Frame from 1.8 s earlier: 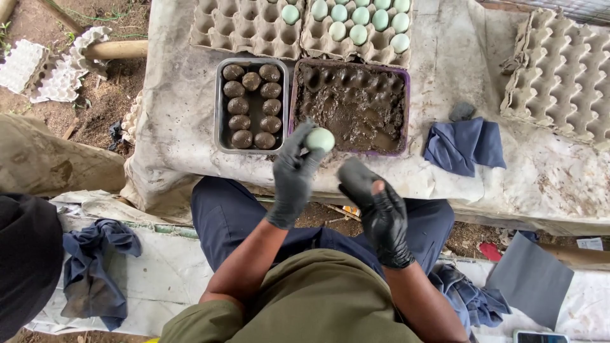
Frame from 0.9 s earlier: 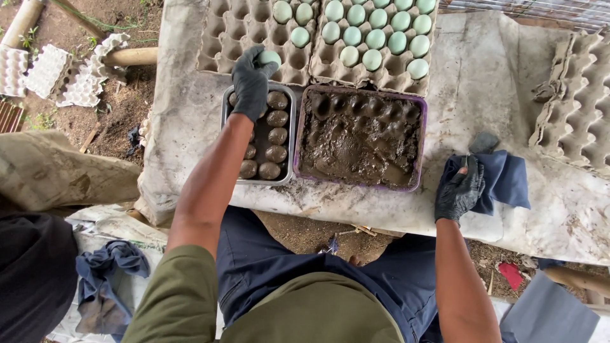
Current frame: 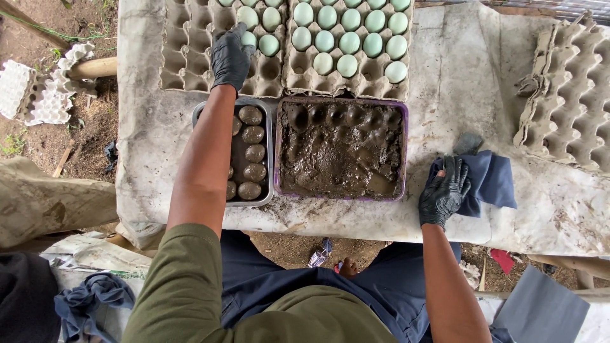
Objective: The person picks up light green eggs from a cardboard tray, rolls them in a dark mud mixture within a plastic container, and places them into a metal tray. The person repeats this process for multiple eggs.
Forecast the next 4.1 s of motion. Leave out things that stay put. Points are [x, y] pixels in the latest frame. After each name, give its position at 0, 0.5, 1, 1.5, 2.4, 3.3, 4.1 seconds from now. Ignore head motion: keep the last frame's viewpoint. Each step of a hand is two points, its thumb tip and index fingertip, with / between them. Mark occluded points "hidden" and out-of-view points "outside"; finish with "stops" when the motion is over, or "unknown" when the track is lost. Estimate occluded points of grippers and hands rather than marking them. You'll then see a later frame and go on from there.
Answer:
light green egg: [347, 66] [347, 66] [347, 66] [350, 64] [358, 58] [334, 205] hidden
small gray sandpaper piece: [440, 163] [440, 163] [438, 163] [440, 164] [440, 162] [410, 219] [329, 247]
left hand: [249, 46]/[241, 21] [240, 51]/[246, 22] [312, 51]/[308, 27] [348, 69]/[356, 60] [352, 60]/[357, 40] [335, 198]/[342, 188] [330, 226]/[339, 232]
right hand: [444, 171]/[449, 159] [444, 171]/[449, 156] [442, 170]/[448, 156] [442, 169]/[447, 156] [442, 168]/[448, 155] [421, 218]/[406, 207] [326, 265]/[329, 230]

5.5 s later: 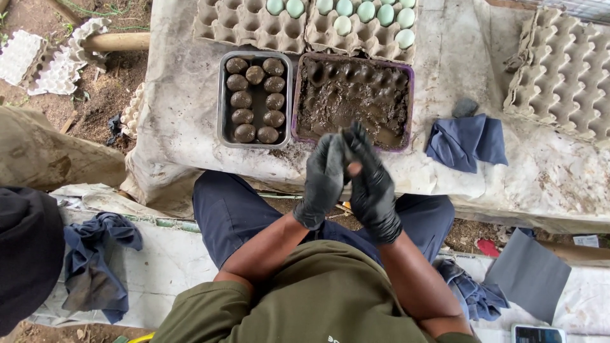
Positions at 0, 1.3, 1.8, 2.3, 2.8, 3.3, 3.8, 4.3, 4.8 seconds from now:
light green egg: hidden [343, 157] [337, 144] [341, 151] [335, 138] [347, 150] [336, 149] stops
small gray sandpaper piece: [349, 145] [344, 138] [340, 142] [344, 141] [335, 144] [347, 141] [379, 131] [337, 146] [352, 145]
left hand: [336, 140]/[348, 144] [333, 134]/[347, 125] [329, 127]/[343, 124] [331, 128]/[348, 132] [323, 120]/[337, 122] [337, 128]/[350, 127] [323, 127]/[342, 111] [323, 115]/[335, 104] [342, 126]/[340, 125]
right hand: [349, 161]/[346, 134] [346, 169]/[349, 140] [338, 180]/[334, 152] [349, 162]/[347, 132] [334, 179]/[332, 148] [349, 159]/[348, 129] [386, 142]/[388, 123] [335, 174]/[334, 151] [350, 159]/[354, 135]

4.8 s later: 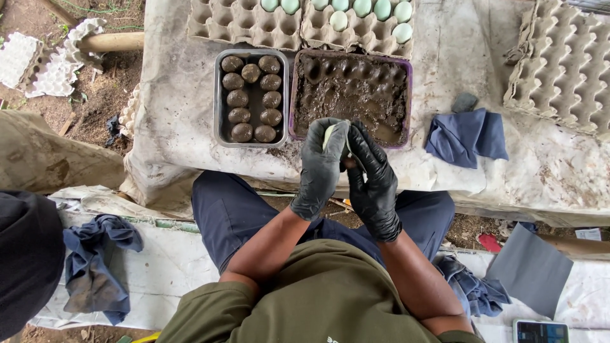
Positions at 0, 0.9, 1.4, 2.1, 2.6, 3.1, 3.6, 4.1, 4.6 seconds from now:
light green egg: [334, 140] [337, 149] [350, 161] [344, 161] [337, 158] [337, 167] [331, 159] [333, 148] [327, 144]
small gray sandpaper piece: [349, 141] [346, 149] [362, 145] [355, 150] [339, 151] [341, 141] [338, 150] [334, 155] [372, 145]
left hand: [340, 121]/[337, 120] [339, 125]/[348, 98] [336, 136]/[339, 102] [347, 158]/[336, 121] [326, 130]/[325, 96] [344, 133]/[356, 111] [329, 122]/[351, 108] [335, 114]/[348, 115] [318, 117]/[336, 106]
right hand: [347, 156]/[351, 130] [344, 177]/[344, 145] [366, 159]/[365, 133] [357, 172]/[356, 146] [344, 181]/[342, 150] [347, 176]/[337, 138] [343, 178]/[338, 145] [337, 183]/[334, 152] [373, 159]/[380, 136]

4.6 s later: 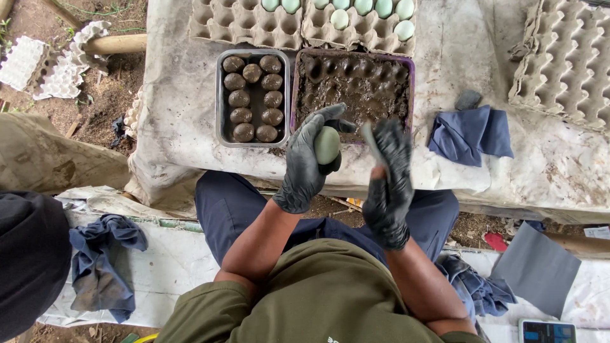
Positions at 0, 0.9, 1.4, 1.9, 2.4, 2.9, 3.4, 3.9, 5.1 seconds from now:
light green egg: [327, 145] [335, 140] [319, 131] [331, 142] [337, 140] [344, 139] [345, 142] [338, 145] [348, 161]
small gray sandpaper piece: [372, 145] [336, 144] [339, 160] [358, 152] [339, 150] [348, 137] [346, 140] [339, 152] [353, 148]
left hand: [318, 118]/[336, 106] [327, 114]/[340, 98] [313, 102]/[334, 99] [322, 109]/[340, 122] [330, 104]/[349, 112] [336, 120]/[349, 126] [335, 109]/[353, 115] [330, 111]/[343, 106] [332, 116]/[336, 90]
right hand: [373, 159]/[381, 136] [339, 167]/[339, 137] [343, 191]/[349, 165] [361, 166]/[370, 144] [348, 175]/[345, 148] [352, 158]/[348, 128] [349, 164]/[346, 130] [338, 177]/[337, 144] [363, 168]/[358, 132]

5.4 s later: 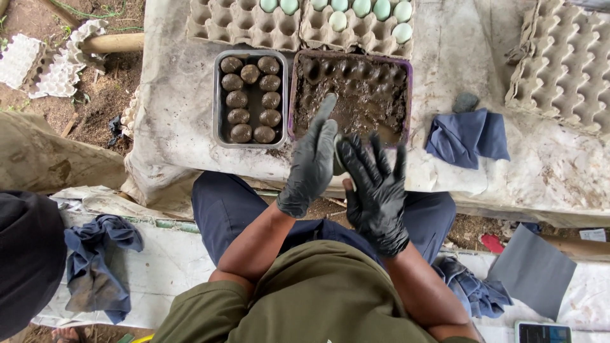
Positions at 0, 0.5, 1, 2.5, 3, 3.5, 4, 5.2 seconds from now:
light green egg: [338, 157] [342, 154] [330, 129] [345, 143] [352, 150] [344, 148] [344, 150] [339, 142]
small gray sandpaper piece: [340, 151] [350, 140] [368, 145] [361, 133] [370, 143] [355, 145] [355, 149] [397, 150]
left hand: [323, 113]/[326, 91] [325, 113]/[342, 97] [310, 99]/[339, 107] [344, 139]/[338, 123] [370, 173]/[354, 129] [359, 162]/[341, 119] [361, 166]/[338, 113] [327, 121]/[353, 143]
right hand: [343, 179]/[339, 146] [363, 172]/[357, 147] [371, 151]/[371, 144] [359, 151]/[356, 134] [369, 158]/[372, 138] [358, 169]/[357, 139] [360, 175]/[354, 148] [403, 150]/[402, 146]

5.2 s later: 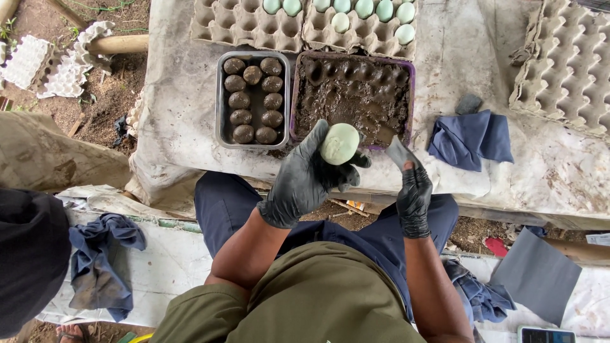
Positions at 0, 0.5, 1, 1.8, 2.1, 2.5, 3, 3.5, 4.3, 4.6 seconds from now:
light green egg: [339, 144] [376, 215] [331, 156] [278, 87] [255, 27] outside outside outside outside outside
small gray sandpaper piece: [399, 152] [417, 148] [421, 150] [454, 123] [449, 119] [444, 117] [445, 112] [445, 114] stops
left hand: [328, 123]/[354, 145] [345, 223]/[353, 177] [346, 214]/[362, 169] [269, 87]/[280, 80] [261, 32]/[254, 21] outside outside outside outside outside
right hand: [405, 153]/[404, 149] [426, 148]/[428, 145] [425, 152]/[426, 152] [461, 129]/[459, 125] [455, 125]/[454, 115] [451, 122]/[451, 114] [448, 117]/[447, 109] [446, 119]/[448, 110] [445, 118]/[445, 110] [442, 122]/[446, 111]

